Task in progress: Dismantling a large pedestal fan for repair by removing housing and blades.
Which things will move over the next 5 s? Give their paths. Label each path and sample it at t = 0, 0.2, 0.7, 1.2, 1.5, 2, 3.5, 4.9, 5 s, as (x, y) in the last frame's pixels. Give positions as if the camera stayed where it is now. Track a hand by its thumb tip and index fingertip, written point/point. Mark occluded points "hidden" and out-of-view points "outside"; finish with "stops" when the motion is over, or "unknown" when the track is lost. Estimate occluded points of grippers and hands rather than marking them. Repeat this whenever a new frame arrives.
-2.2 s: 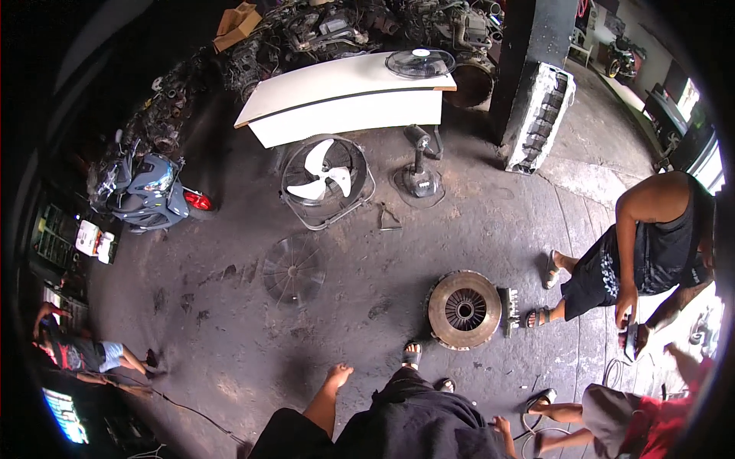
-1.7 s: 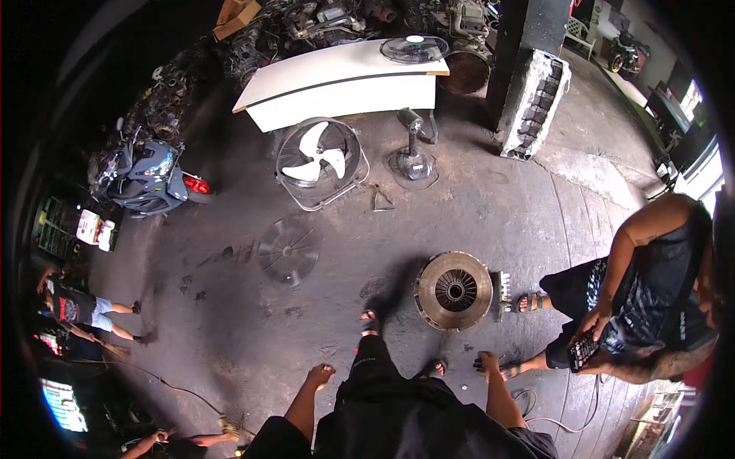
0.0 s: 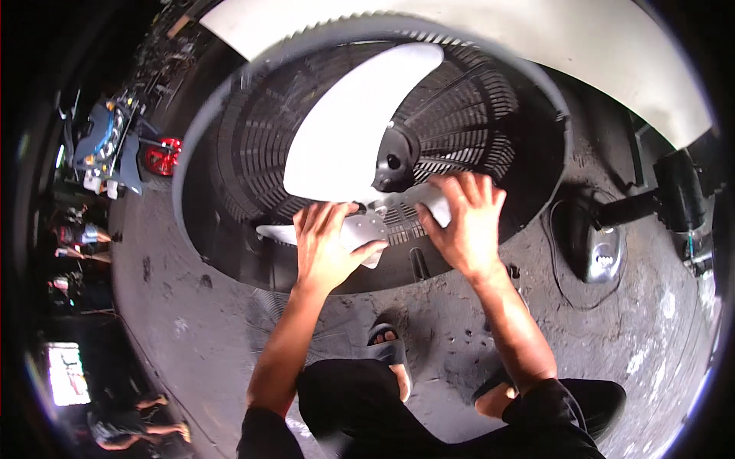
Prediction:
silver three-blade fan propeller: (377, 202) (364, 222) (362, 224) (366, 222) (365, 227) (397, 221) (354, 230) (345, 248) (342, 249)
metal pliers: (503, 304) (503, 304) (503, 304) (503, 304) (503, 304) (503, 304) (409, 243) (411, 254) (418, 269)
left hand: (380, 241)/(354, 213) (386, 222)/(357, 205) (383, 213)/(366, 202) (384, 213)/(365, 205) (388, 217)/(367, 209) (389, 226)/(360, 207) (381, 232)/(364, 214) (375, 254)/(362, 225) (375, 254)/(362, 227)
right hand: (429, 210)/(441, 185) (431, 197)/(444, 182) (398, 210)/(410, 191) (399, 208)/(404, 191) (398, 212)/(401, 194) (543, 278)/(544, 283) (412, 274)/(424, 246) (413, 283)/(423, 257) (413, 285)/(424, 260)

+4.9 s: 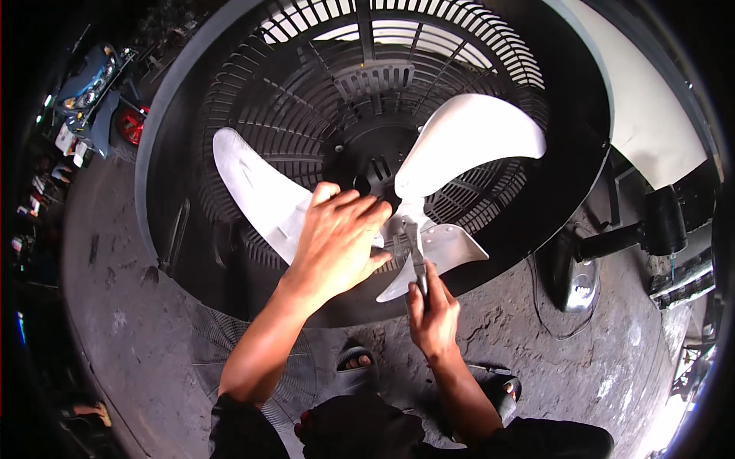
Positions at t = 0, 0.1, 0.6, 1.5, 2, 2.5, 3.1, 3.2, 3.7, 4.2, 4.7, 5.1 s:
silver three-blade fan propeller: (404, 223) (403, 223) (402, 227) (400, 227) (406, 227) (421, 232) (418, 237) (412, 239) (401, 233) stops
metal pliers: (418, 264) (429, 279) (422, 276) (541, 296) (538, 276) (533, 296) (527, 318) stops
black-handled screwdriver: (490, 368) (490, 368) (490, 368) (490, 368) (490, 368) (490, 368) (490, 368) (490, 368) (484, 368) (455, 328) (443, 291) (440, 288)
left hand: (384, 258)/(379, 220) (385, 257)/(379, 220) (383, 259)/(377, 224) (399, 240)/(381, 226) (409, 243)/(392, 223) (406, 249)/(398, 233) (408, 254)/(398, 238) (408, 256)/(396, 236) (405, 258)/(381, 237) (407, 277)/(374, 239) (419, 276)/(378, 239) (416, 274)/(376, 239)
right hand: (417, 297)/(431, 269) (421, 299)/(438, 270) (419, 303)/(437, 275) (534, 306)/(542, 307) (534, 277)/(546, 264) (427, 261)/(436, 235) (438, 264)/(442, 236) (458, 267)/(466, 245) (484, 374)/(485, 362) (466, 343)/(459, 326) (439, 316)/(446, 278) (436, 317)/(440, 277)

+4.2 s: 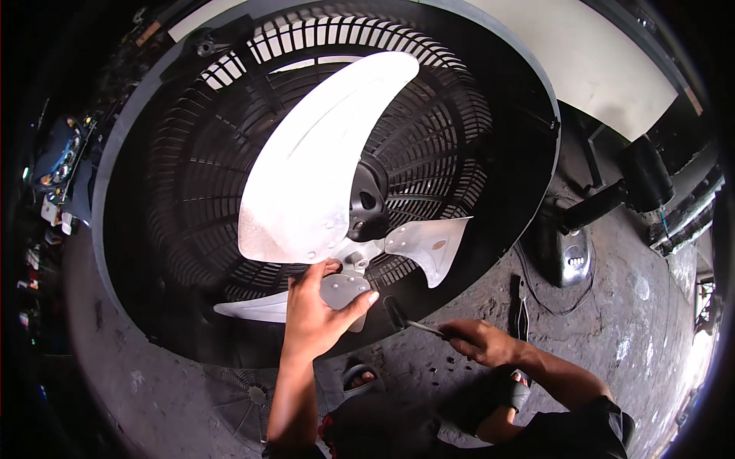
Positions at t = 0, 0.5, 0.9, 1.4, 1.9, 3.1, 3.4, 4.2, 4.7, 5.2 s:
silver three-blade fan propeller: (358, 255) (359, 254) (358, 255) (356, 254) (354, 252) (344, 247) (340, 248) (316, 243) (354, 251) (353, 250)
metal pliers: (520, 308) (520, 308) (520, 308) (520, 308) (520, 308) (520, 308) (538, 273) (529, 296) (523, 310) (523, 310)
black-handled screwdriver: (442, 333) (401, 313) (400, 309) (392, 307) (389, 309) (369, 357) (363, 326) (380, 335) (393, 343) (392, 338)
left hand: (373, 299)/(337, 268) (385, 295)/(341, 267) (383, 294)/(339, 267) (379, 294)/(339, 263) (365, 294)/(338, 263) (352, 284)/(361, 267) (343, 274)/(347, 264) (354, 271)/(334, 250) (373, 282)/(347, 266) (364, 286)/(365, 270)
right hand: (457, 345)/(447, 329) (409, 333)/(406, 296) (407, 333)/(402, 295) (402, 346)/(393, 299) (386, 342)/(395, 296) (372, 375)/(382, 324) (540, 265)/(544, 264) (385, 364)/(378, 341) (393, 361)/(376, 339) (389, 358)/(381, 335)

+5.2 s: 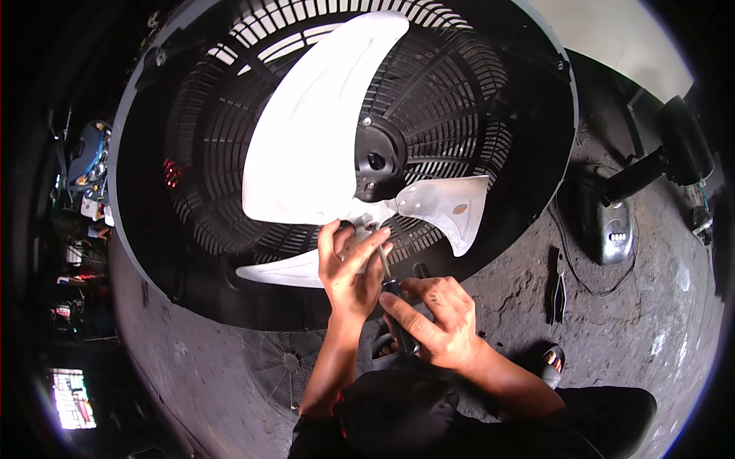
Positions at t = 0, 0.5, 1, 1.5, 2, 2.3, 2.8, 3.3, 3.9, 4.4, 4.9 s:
silver three-blade fan propeller: (370, 213) (356, 215) (355, 213) (370, 211) stops
metal pliers: (557, 286) (557, 286) (556, 280) (529, 320) (437, 361) (446, 331) (456, 372) (459, 362) (451, 405) (426, 350) (447, 395)
black-handled screwdriver: (394, 302) (374, 311) (368, 305) (396, 292) (404, 285) (395, 292) (405, 296) (406, 298) (398, 286) (398, 278) (399, 294)
left hand: (383, 250)/(380, 233) (367, 243)/(369, 235) (362, 238)/(362, 231) (390, 240)/(384, 227) (390, 238)/(386, 224) (388, 237)/(385, 223) (387, 245)/(390, 232) (380, 245)/(388, 230) (382, 239)/(383, 224) (387, 238)/(387, 223) (385, 244)/(388, 225)
right hand: (401, 325)/(389, 299) (429, 316)/(427, 295) (546, 302)/(565, 289) (502, 315)/(533, 292) (448, 363)/(456, 331) (452, 348)/(464, 307) (454, 358)/(466, 330) (453, 356)/(466, 324) (446, 390)/(455, 361) (443, 363)/(444, 327) (449, 382)/(453, 353)

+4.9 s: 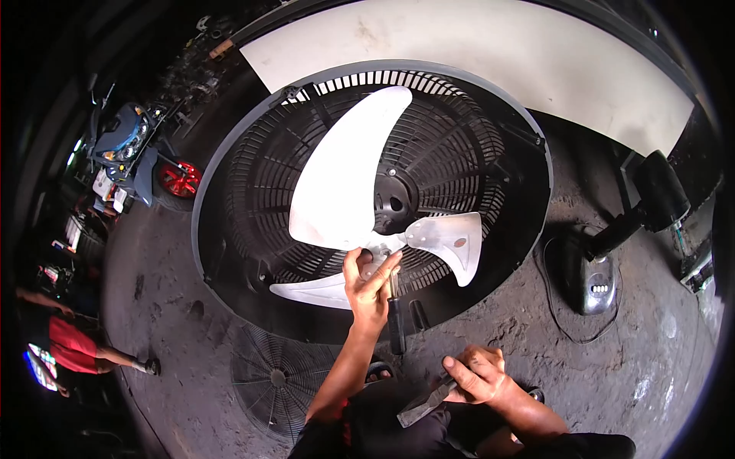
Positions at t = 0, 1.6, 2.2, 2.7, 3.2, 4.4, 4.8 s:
metal pliers: (431, 400) (442, 390) (433, 352) (437, 351) (449, 374) (444, 355) (450, 319)
black-handled screwdriver: (396, 317) (411, 309) (411, 302) (416, 300) (428, 301) (416, 309) (416, 308)
left hand: (390, 274)/(396, 257) (391, 274)/(401, 256) (401, 268)/(400, 254) stops
right hand: (434, 390)/(440, 360) (428, 389)/(439, 357) (441, 376)/(450, 344) (441, 368)/(450, 338) (439, 369)/(452, 333) (450, 366)/(456, 339) (452, 342)/(465, 309)

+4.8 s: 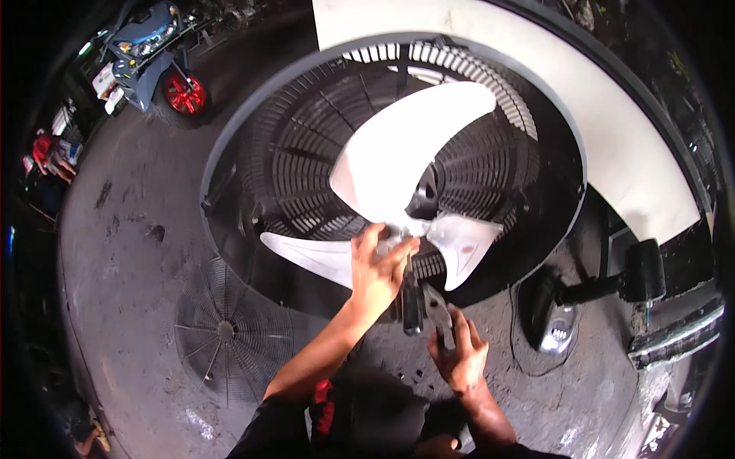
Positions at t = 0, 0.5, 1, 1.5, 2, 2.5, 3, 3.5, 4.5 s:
metal pliers: (440, 318) (484, 419) (441, 347) (443, 372) (450, 377) (476, 406) (499, 426) (466, 380) (450, 330)
black-handled screwdriver: (411, 298) (425, 297) (429, 297) (435, 297) (422, 305) (425, 302) (432, 297) (430, 296) (413, 311)
right hand: (434, 341)/(458, 312) (443, 387)/(475, 371) (428, 354)/(451, 327) (426, 357)/(445, 348) (435, 357)/(454, 349) (433, 375)/(464, 367) (447, 386)/(473, 380) (436, 371)/(467, 353) (433, 333)/(449, 325)

